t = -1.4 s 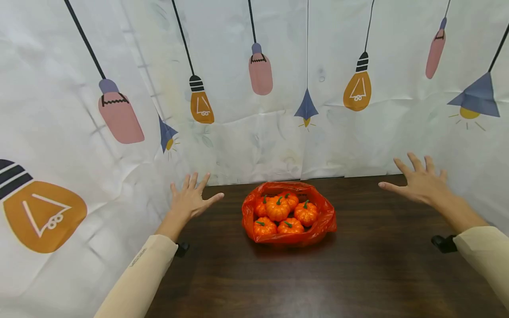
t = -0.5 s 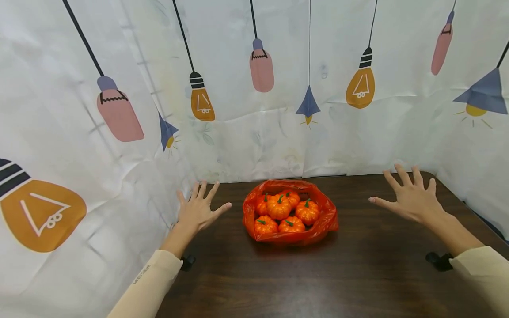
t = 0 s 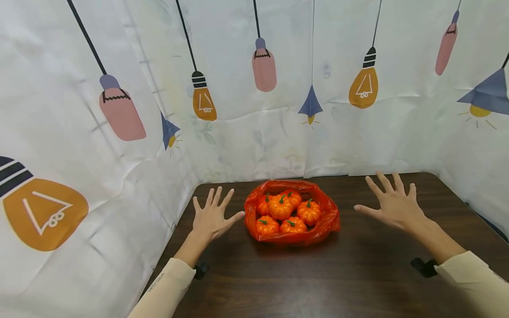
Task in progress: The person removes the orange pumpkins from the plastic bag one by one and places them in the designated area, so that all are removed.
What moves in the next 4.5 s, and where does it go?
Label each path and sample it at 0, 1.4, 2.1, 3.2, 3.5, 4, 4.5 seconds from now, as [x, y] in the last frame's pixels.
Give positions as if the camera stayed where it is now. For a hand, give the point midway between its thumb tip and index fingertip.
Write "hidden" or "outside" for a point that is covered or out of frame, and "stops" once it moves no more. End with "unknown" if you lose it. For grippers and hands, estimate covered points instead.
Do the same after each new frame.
small orange pumpkin: [280, 208] [280, 208] [280, 208] [281, 206] [281, 205] [285, 198] [293, 195]
right hand: [357, 192] [296, 203] [280, 202] [273, 204] [273, 204] [277, 199] [286, 194]

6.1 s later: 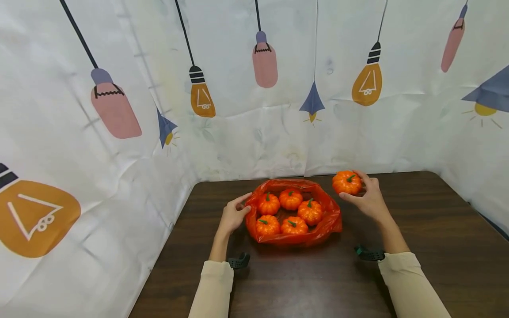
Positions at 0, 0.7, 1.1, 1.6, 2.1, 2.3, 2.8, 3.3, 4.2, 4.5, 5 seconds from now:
small orange pumpkin: [347, 184] [352, 193] [353, 196] [352, 197] [351, 196] [351, 196] [348, 193] stops
right hand: [343, 183] [347, 192] [348, 195] [349, 196] [348, 195] [348, 195] [346, 192] [346, 189] [352, 187] [358, 189] [356, 191]

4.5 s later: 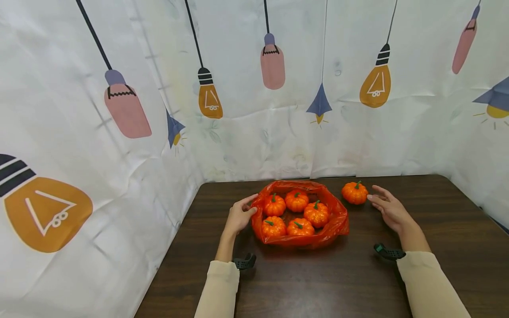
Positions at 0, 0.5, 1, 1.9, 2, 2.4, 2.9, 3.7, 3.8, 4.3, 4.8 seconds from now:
right hand: [365, 191] [363, 194] [347, 188] [313, 203] [313, 205] [313, 207] stops

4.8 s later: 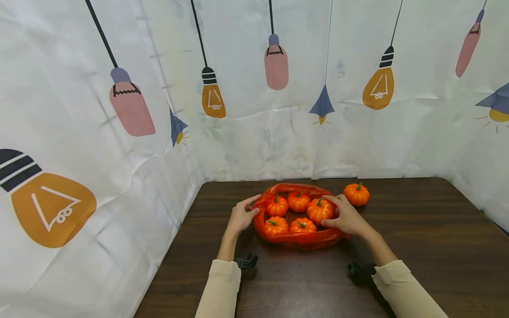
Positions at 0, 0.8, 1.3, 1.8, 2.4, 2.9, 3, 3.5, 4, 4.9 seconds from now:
small orange pumpkin: [321, 211] [328, 200] [337, 196] [351, 190] [360, 188] [368, 187] [371, 187] [377, 188] [383, 190] [385, 197]
right hand: [316, 211] [324, 200] [333, 195] [348, 190] [358, 188] [367, 187] [369, 186] [376, 187] [381, 190] [383, 196]

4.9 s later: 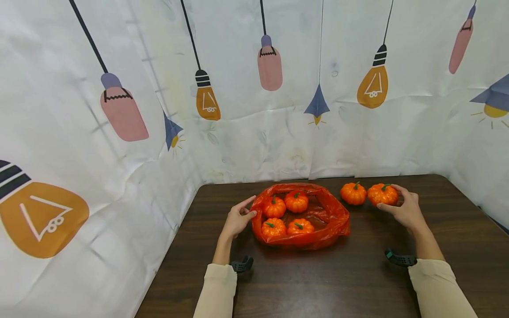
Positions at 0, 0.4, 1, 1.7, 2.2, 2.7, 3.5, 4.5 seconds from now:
right hand: [381, 195] [382, 197] [382, 196] [380, 193] [379, 193] [379, 192] [387, 194] [307, 201]

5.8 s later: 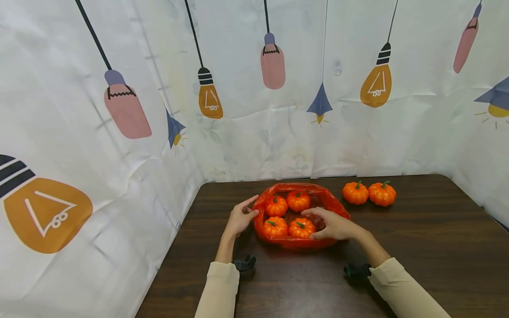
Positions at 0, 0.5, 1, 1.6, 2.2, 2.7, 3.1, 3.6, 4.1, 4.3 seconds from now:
small orange pumpkin: [302, 229] [302, 229] [303, 229] [304, 229] [305, 225] [308, 219] [311, 216] [317, 210] [324, 206] [327, 204]
right hand: [300, 227] [299, 229] [300, 229] [300, 230] [300, 226] [304, 219] [307, 215] [313, 209] [320, 205] [324, 204]

